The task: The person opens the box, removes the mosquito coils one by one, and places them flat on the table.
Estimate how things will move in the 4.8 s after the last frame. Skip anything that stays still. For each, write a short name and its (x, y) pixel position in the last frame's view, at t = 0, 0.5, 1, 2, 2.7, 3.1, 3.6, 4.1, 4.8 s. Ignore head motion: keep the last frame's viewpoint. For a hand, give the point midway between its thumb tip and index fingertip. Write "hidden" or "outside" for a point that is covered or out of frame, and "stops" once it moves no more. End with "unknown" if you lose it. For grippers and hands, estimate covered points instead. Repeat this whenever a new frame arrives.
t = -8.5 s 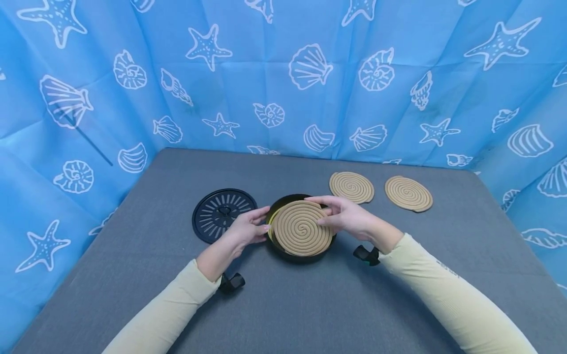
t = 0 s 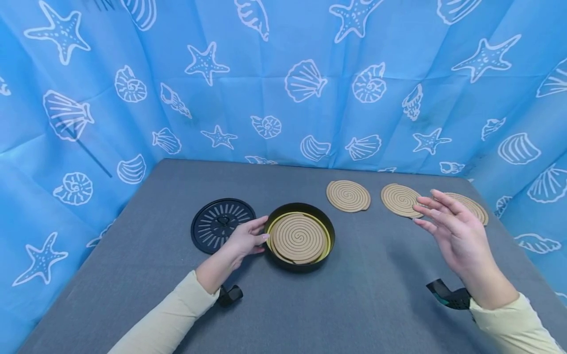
right hand: (436, 201) (394, 209) (366, 216) (329, 219) unknown

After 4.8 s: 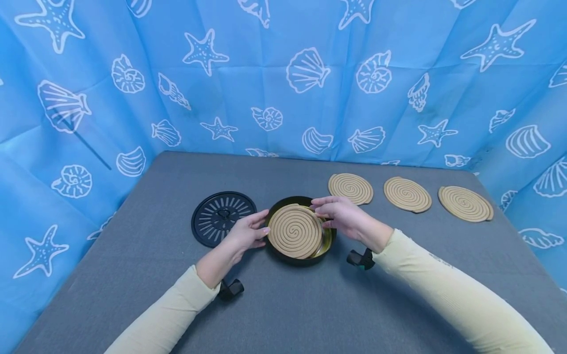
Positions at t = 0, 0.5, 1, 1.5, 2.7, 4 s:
tan spiral mosquito coil: (295, 231) (298, 229) (302, 228) (327, 220) (374, 229) (362, 239)
right hand: (319, 208) (312, 213) (319, 213) (347, 204) (393, 214) (383, 218)

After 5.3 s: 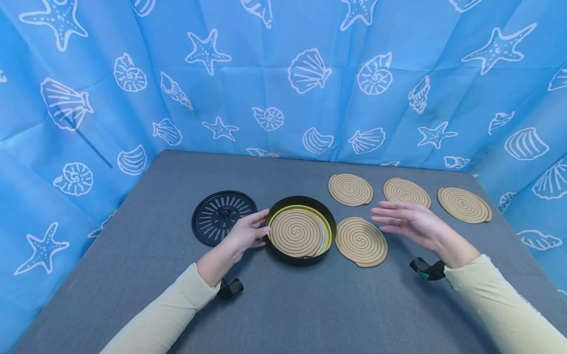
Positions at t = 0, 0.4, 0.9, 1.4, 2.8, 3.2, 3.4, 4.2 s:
right hand: (389, 206) (365, 206) (335, 211) (323, 211) (313, 213) (312, 215) (315, 217) unknown

